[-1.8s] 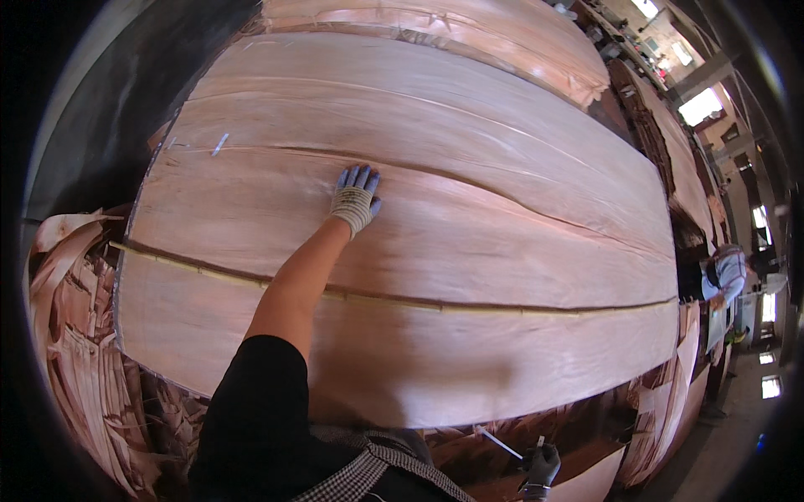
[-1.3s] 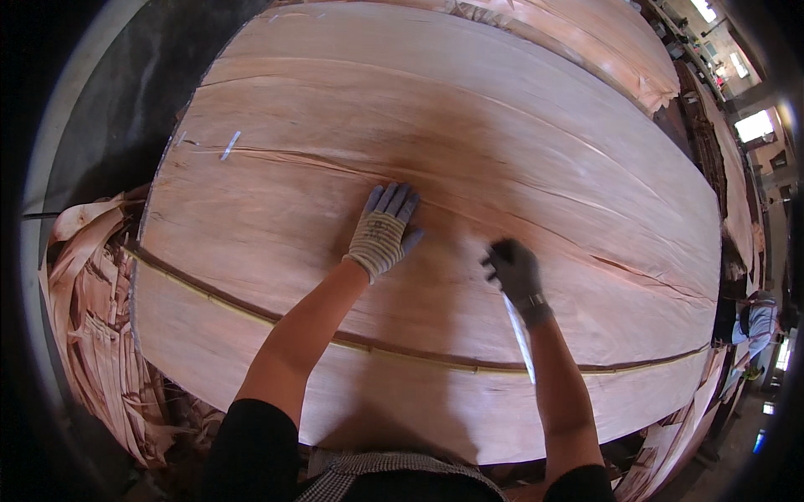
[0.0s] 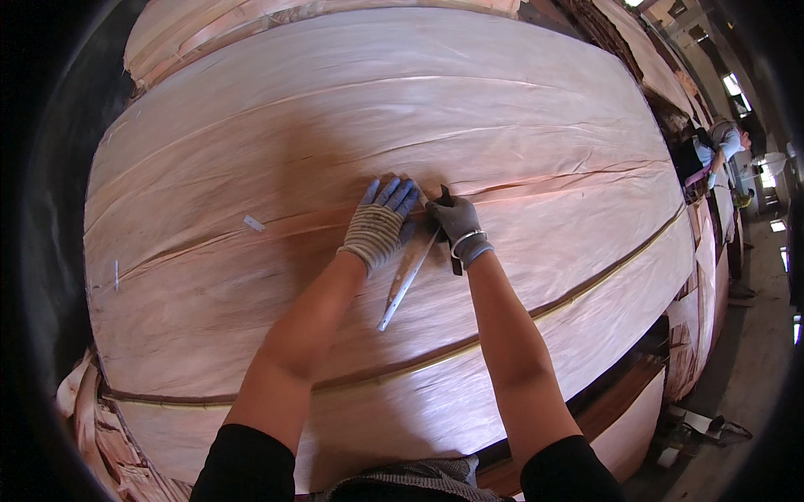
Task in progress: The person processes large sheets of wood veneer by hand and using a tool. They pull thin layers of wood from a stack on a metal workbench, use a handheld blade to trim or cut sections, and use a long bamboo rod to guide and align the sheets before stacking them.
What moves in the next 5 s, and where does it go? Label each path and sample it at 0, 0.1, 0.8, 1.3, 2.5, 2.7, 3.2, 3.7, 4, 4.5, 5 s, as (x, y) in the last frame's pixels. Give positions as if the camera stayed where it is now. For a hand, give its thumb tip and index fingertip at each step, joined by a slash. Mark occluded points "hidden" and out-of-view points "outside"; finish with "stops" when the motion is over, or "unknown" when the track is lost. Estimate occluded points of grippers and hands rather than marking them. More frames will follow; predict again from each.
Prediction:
black handheld blade: (450, 226) (448, 229) (514, 314) (540, 452) (648, 352) (656, 324) (630, 209) (563, 176) (560, 179) (641, 183) (632, 170)
white tape strip: (410, 276) (407, 278) (475, 310) (527, 421) (640, 349) (651, 326) (643, 237) (585, 211) (587, 222) (635, 195) (633, 175)
left hand: (409, 222)/(413, 191) (411, 221)/(413, 189) (385, 206)/(385, 190) (494, 400)/(508, 380) (543, 203)/(535, 183) (547, 209)/(540, 190) (552, 204)/(548, 182) (561, 197)/(557, 176) (553, 190)/(551, 173) (611, 184)/(610, 168) (625, 172)/(622, 162)
right hand: (427, 203)/(431, 209) (427, 206)/(432, 211) (514, 286)/(508, 285) (546, 430)/(544, 426) (645, 342)/(643, 342) (651, 315)/(649, 315) (626, 206)/(621, 205) (554, 177)/(552, 182) (565, 174)/(563, 175) (632, 170)/(630, 172) (631, 166)/(629, 168)

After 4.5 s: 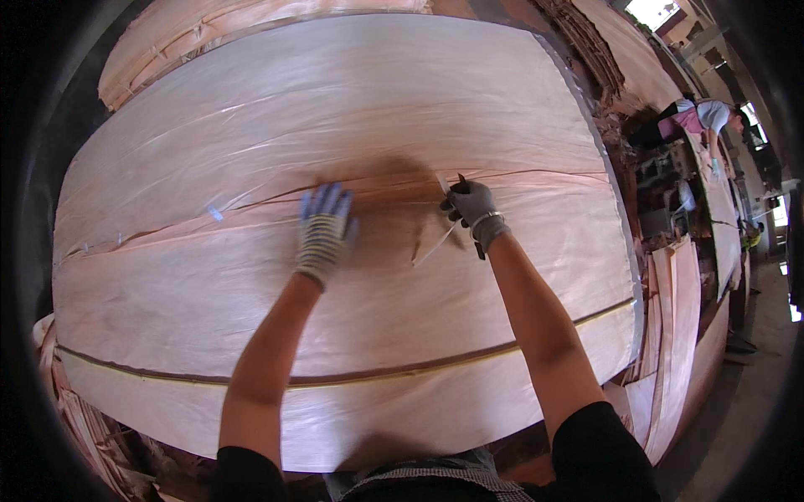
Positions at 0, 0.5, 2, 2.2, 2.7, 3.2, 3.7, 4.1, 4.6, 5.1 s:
black handheld blade: (470, 216) (477, 192) (603, 202) (602, 200) (607, 204) (576, 350) (576, 349) (446, 402) (252, 467) (140, 445)
white tape strip: (440, 238) (467, 201) (597, 184) (595, 181) (599, 185) (601, 186) (601, 186) hidden hidden hidden
left hand: (349, 220)/(343, 192) (428, 195)/(427, 178) (592, 188)/(594, 173) (592, 188)/(596, 172) (595, 189)/(599, 174) (602, 191)/(607, 169) (312, 439)/(276, 434) (297, 448)/(281, 429) outside/(274, 501) outside
right hand: (443, 191)/(442, 195) (466, 184)/(471, 188) (594, 182)/(594, 184) (594, 181)/(596, 182) (602, 194)/(607, 197) (573, 346)/(571, 349) (572, 335)/(572, 347) (425, 395)/(432, 399) (250, 470)/(251, 464) (140, 447)/(139, 442)

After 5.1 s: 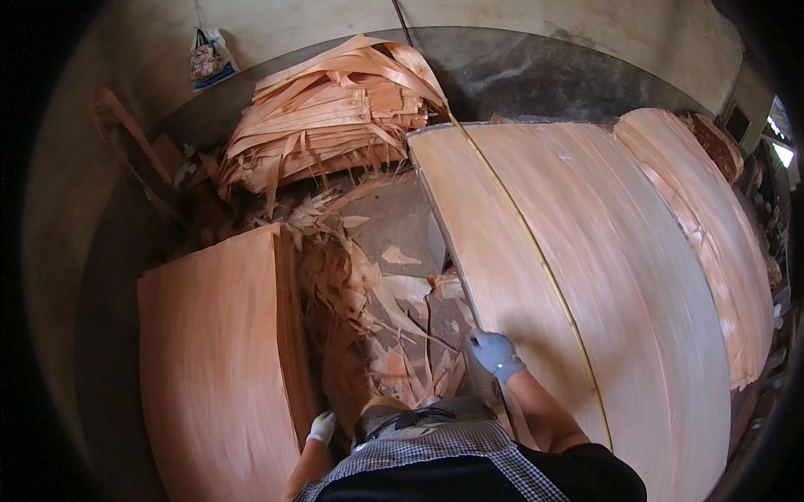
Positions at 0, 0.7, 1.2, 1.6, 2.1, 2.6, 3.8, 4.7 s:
long bamboo rod: (553, 276) (553, 276) (553, 276) (541, 256) (551, 296) (554, 239) (607, 129) (554, 146)
large taped veneer sheet: (609, 264) (609, 264) (609, 264) (609, 264) (609, 264) (609, 264) (614, 166) (621, 111)
black handheld blade: (476, 341) (498, 245) (490, 179) (461, 151) (476, 172) (477, 135) hidden hidden
left hand: (336, 419)/(335, 414) (322, 212)/(322, 217) (353, 158)/(355, 162) (402, 121)/(403, 123) (479, 106)/(481, 112) (517, 116)/(517, 121) (623, 141)/(622, 147) (626, 106)/(626, 108)
right hand: (473, 342)/(478, 340) (497, 248)/(502, 250) (492, 172)/(495, 178) (470, 145)/(472, 149) (481, 172)/(486, 178) (485, 137)/(487, 147) (524, 92)/(523, 97) (523, 96)/(520, 98)

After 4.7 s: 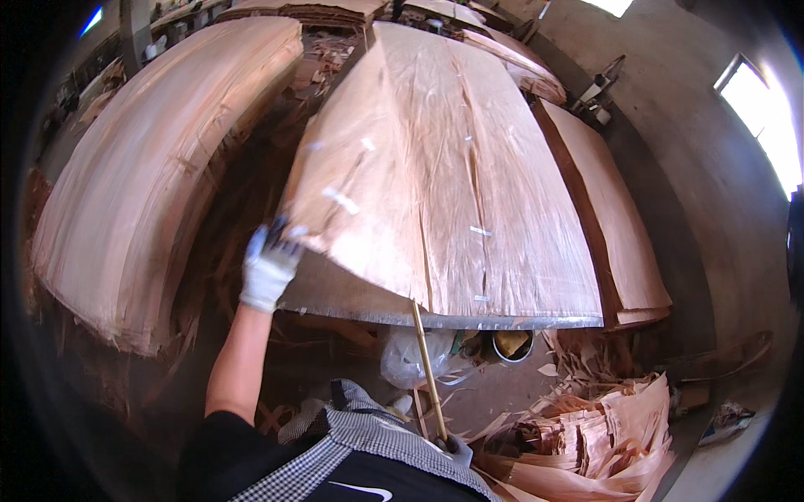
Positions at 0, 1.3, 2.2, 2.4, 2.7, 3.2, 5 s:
long bamboo rod: (418, 320) (616, 313) (670, 319) (677, 319) (686, 320) hidden hidden
large taped veneer sheet: (440, 163) (602, 214) (648, 236) (658, 244) (658, 241) (653, 240) (633, 248)
black handheld blade: hidden (631, 334) (679, 320) (686, 314) (692, 301) (696, 301) (671, 313)
narrow torn veneer strip: hidden (517, 185) (623, 212) (632, 221) (629, 230) (640, 241) (627, 242)
left hand: (262, 229)/(282, 219) (545, 279)/(542, 287) (629, 299)/(623, 302) (641, 296)/(636, 299) (611, 301)/(604, 304) (616, 315)/(614, 326) (607, 319)/(600, 322)
right hand: (436, 441)/(440, 440) (634, 313)/(628, 316) (678, 311)/(675, 312) (684, 305)/(682, 306) (690, 296)/(689, 298) (695, 296)/(693, 297) (668, 309)/(668, 310)

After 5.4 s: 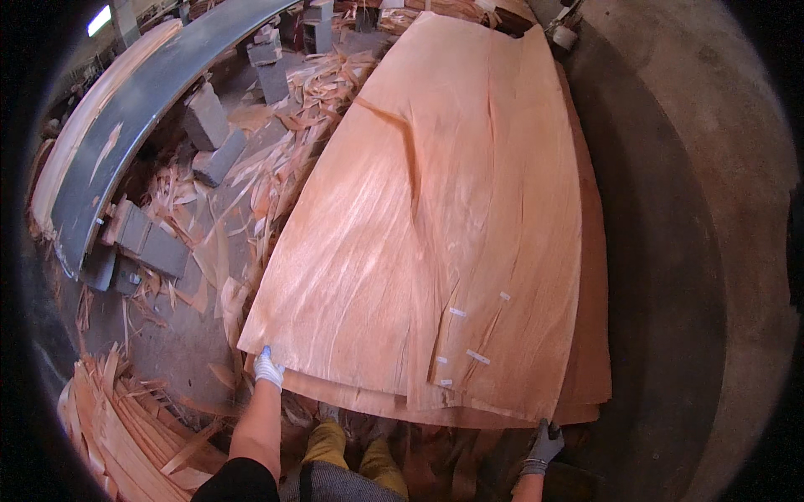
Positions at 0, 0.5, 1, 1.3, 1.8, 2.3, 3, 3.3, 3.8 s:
long bamboo rod: hidden (527, 455) (527, 451) (520, 456) (521, 424) (517, 298) (589, 315) (583, 310) (503, 283)
large taped veneer sheet: (440, 213) (407, 262) (409, 289) (411, 289) (436, 252) (463, 216) (507, 254) (507, 258) (465, 156)
black handheld blade: (550, 433) (549, 415) (545, 415) (541, 414) (510, 423) (478, 431) (534, 453) (555, 460) (474, 398)
narrow torn veneer strip: (415, 195) hidden hidden hidden (424, 227) (416, 229) (416, 229) (416, 229) (417, 264)
left hand: (267, 345)/(265, 343) (282, 345)/(292, 353) (278, 345)/(280, 349) (277, 344)/(281, 347) (285, 353)/(293, 363) (397, 392)/(397, 377) (405, 388)/(388, 374) (418, 388)/(392, 372) (404, 383)/(395, 377)
right hand: (547, 420)/(548, 422) (545, 402)/(546, 400) (542, 408)/(547, 403) (534, 410)/(538, 404) (501, 462)/(514, 451) (471, 430)/(475, 428) (560, 461)/(564, 463) (553, 452)/(556, 452) (469, 388)/(468, 386)

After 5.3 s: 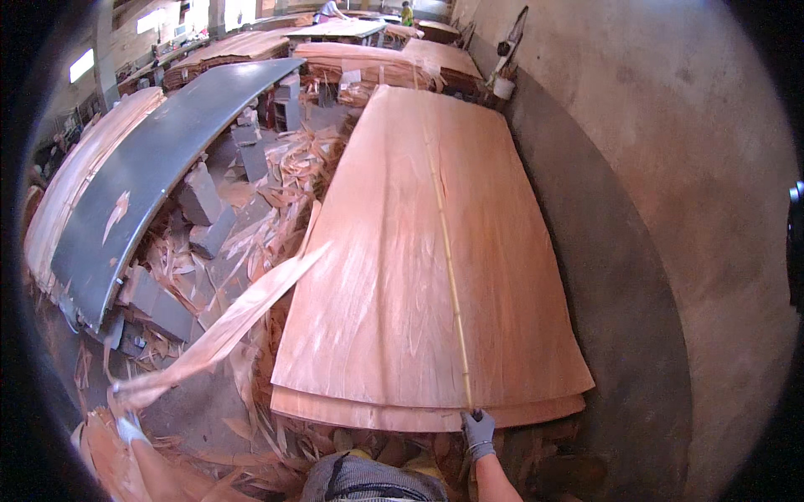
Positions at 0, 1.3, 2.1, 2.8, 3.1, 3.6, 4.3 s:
long bamboo rod: (445, 232) (320, 190) (135, 174) (89, 197) (67, 205) hidden hidden
black handheld blade: (476, 419) (358, 371) (166, 295) (99, 300) (72, 280) (35, 256) hidden
narrow torn veneer strip: (232, 324) (200, 404) hidden hidden hidden hidden hidden
left hand: (115, 414)/(116, 407) (151, 420)/(153, 417) (94, 365)/(99, 365) (76, 375)/(80, 378) (48, 341)/(52, 343) unknown
right hand: (463, 413)/(467, 418) (346, 345)/(351, 352) (159, 281)/(161, 285) (96, 283)/(98, 284) (71, 262)/(72, 266) unknown

